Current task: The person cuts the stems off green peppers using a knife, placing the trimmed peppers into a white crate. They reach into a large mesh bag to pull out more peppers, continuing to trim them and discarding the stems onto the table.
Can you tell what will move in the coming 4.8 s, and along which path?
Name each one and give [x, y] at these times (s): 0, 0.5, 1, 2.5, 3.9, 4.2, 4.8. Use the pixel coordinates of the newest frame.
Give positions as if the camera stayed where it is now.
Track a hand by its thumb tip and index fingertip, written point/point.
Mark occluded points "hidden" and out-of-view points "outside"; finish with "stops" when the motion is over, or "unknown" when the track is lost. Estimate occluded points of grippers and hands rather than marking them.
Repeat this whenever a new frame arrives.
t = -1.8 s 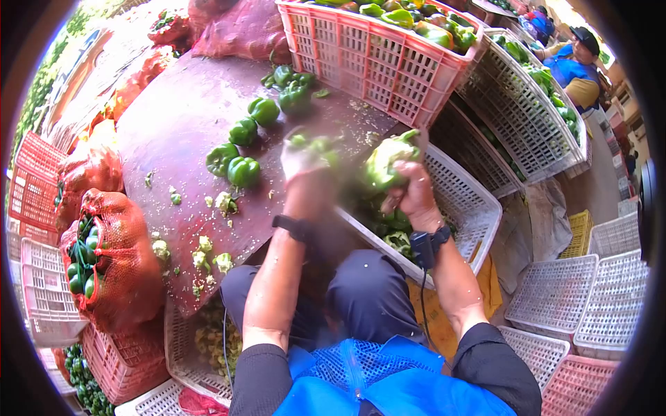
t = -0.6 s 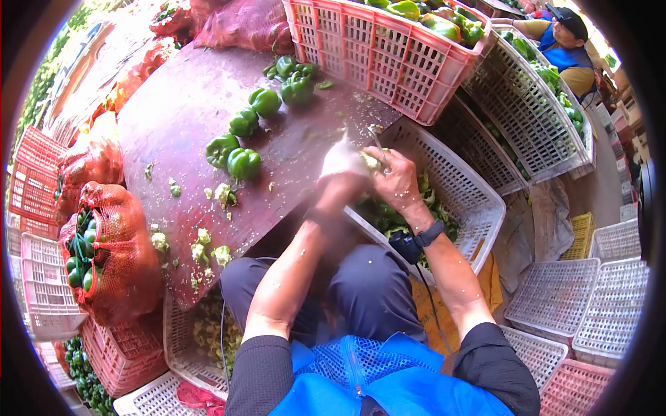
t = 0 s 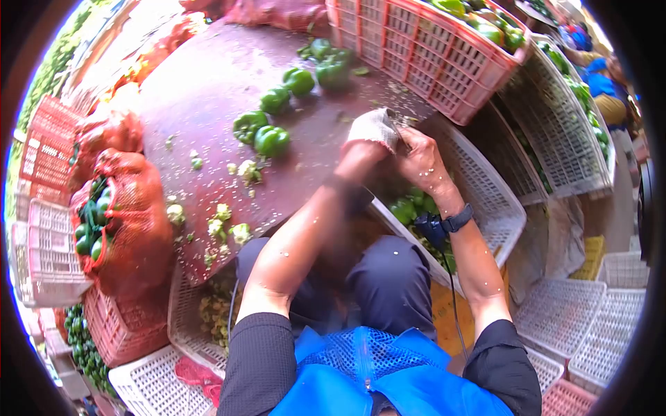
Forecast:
small curved knife: [399, 126] [362, 111] [316, 96] hidden [426, 128] [433, 124] [312, 109]
green bell pepper: [272, 141] [263, 141] [301, 119] [372, 141] [415, 139] [416, 153] hidden
left hand: [396, 130]/[386, 120] [223, 160]/[224, 155] [314, 143]/[313, 121] [364, 137]/[354, 120] [420, 148]/[408, 136] [417, 142]/[408, 138] [297, 125]/[297, 122]
right hand: [389, 149]/[387, 125] [275, 156]/[269, 119] [299, 114]/[303, 130] [363, 155]/[373, 127] [418, 149]/[419, 133] [426, 141]/[430, 129] [306, 138]/[301, 123]

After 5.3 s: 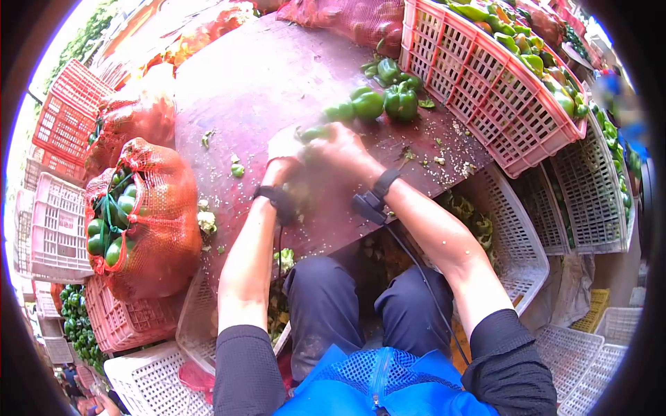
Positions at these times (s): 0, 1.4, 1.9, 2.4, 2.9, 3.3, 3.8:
small curved knife: hidden [462, 168] [464, 177] [537, 199] [500, 192] [471, 188] hidden
green bell pepper: [314, 136] [424, 163] [444, 188] [424, 174] [447, 190] [453, 184] [465, 225]
left hand: [313, 143]/[307, 128] [404, 145]/[398, 129] [433, 180]/[422, 170] [405, 135]/[426, 142] [428, 204]/[427, 194] [455, 205]/[444, 194] [461, 193]/[459, 176]
right hand: [314, 143]/[321, 128] [450, 192]/[451, 156] [435, 214]/[435, 167] [509, 207]/[504, 186] [463, 210]/[464, 182] [465, 197]/[467, 176] [481, 183]/[486, 166]

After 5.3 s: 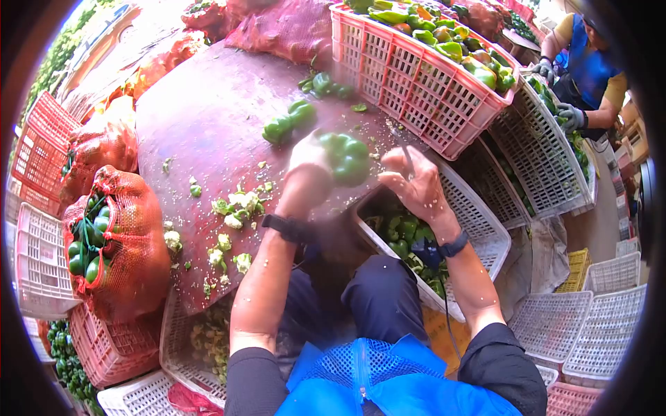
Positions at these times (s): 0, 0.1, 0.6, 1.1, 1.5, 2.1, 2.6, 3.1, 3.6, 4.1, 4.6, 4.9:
small curved knife: [406, 156] [402, 168] [411, 167] [420, 165] [434, 163] [451, 188] [444, 180] [437, 173] [430, 165] [448, 149] [425, 156] [385, 155]
large green bell pepper: [343, 159] [348, 163] [347, 183] [367, 173] [391, 183] [390, 213] [380, 217] [404, 180] [397, 167] [383, 164] [415, 176] [377, 168]
left hand: [335, 140]/[344, 140] [334, 145]/[343, 140] [346, 147]/[356, 146] [366, 158]/[376, 156] [398, 191]/[388, 173] [391, 206]/[397, 179] [375, 178]/[393, 176] [398, 189]/[402, 163] [407, 176]/[399, 155] [394, 174]/[382, 160] [414, 182]/[420, 168] [345, 145]/[354, 146]
right hand: [377, 184]/[388, 154] [381, 189]/[387, 182] [401, 206]/[397, 177] [400, 206]/[408, 154] [411, 202]/[406, 166] [443, 214]/[421, 192] [415, 223]/[415, 192] [420, 207]/[424, 187] [410, 188]/[414, 174] [435, 169]/[444, 156] [407, 191]/[415, 165] [366, 178]/[371, 155]

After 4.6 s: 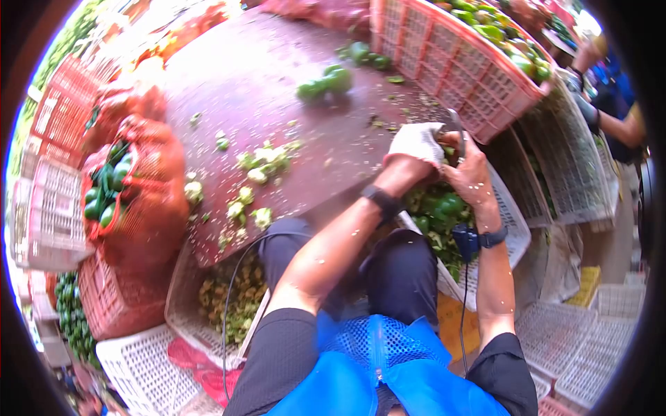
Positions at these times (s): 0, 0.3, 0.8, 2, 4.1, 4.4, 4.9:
small curved knife: [458, 130] [419, 122] [374, 97] [396, 114] [485, 157] [471, 150] [420, 129]
large green bell pepper: [445, 151] [403, 137] hidden hidden hidden hidden hidden
green bell pepper: [337, 80] [337, 80] [337, 80] [360, 122] [378, 132] [392, 148] [417, 152]
left hand: [445, 153]/[452, 140] [379, 107]/[389, 109] [236, 145]/[241, 135] [361, 132]/[364, 109] [381, 115]/[388, 110] [414, 151]/[409, 158] [411, 160]/[408, 159]
right hand: [437, 162]/[447, 138] [398, 143]/[404, 121] [371, 127]/[380, 101] [383, 130]/[377, 136] [459, 163]/[453, 149] [455, 183]/[475, 151] [422, 157]/[414, 135]

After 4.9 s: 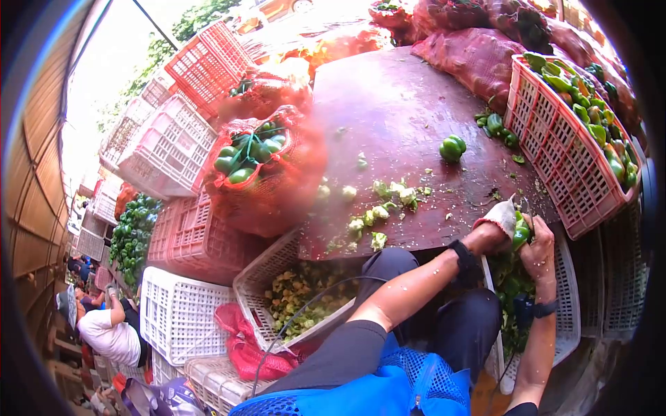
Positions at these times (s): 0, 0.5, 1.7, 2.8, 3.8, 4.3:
small curved knife: [529, 211] hidden hidden [472, 142] [468, 151] [465, 157]
green bell pepper: [518, 231] [534, 241] hidden hidden hidden hidden
green bell pepper: [452, 149] [452, 149] [452, 149] [453, 151] [478, 171] [466, 178]
left hand: [512, 236]/[510, 235] [535, 242]/[529, 238] [517, 220]/[515, 221] [416, 173]/[417, 174] [478, 173]/[481, 166] [464, 164]/[470, 165]
right hand: [523, 235]/[523, 215] [551, 225]/[557, 210] [525, 233]/[524, 227] [459, 158]/[464, 144] [500, 171]/[485, 175] [488, 183]/[476, 211]

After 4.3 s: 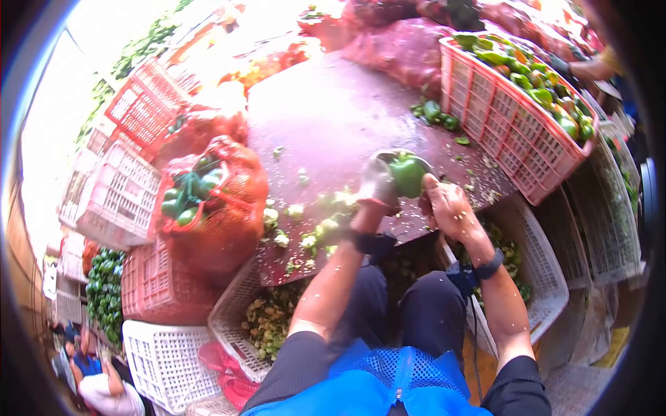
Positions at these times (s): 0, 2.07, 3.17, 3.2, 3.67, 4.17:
small curved knife: [401, 155] [459, 195] [547, 209] [544, 208] hidden hidden
green bell pepper: [407, 175] [450, 209] [493, 225] [494, 237] hidden hidden
left hand: [402, 160]/[409, 160] [454, 205]/[453, 205] [490, 209]/[488, 200] [498, 205]/[495, 195] [410, 193]/[407, 185] [320, 183]/[322, 186]
right hand: [429, 176]/[424, 205] [461, 218]/[459, 194] [518, 219]/[523, 210] [516, 221]/[521, 211] [418, 205]/[419, 197] [412, 194]/[411, 181]

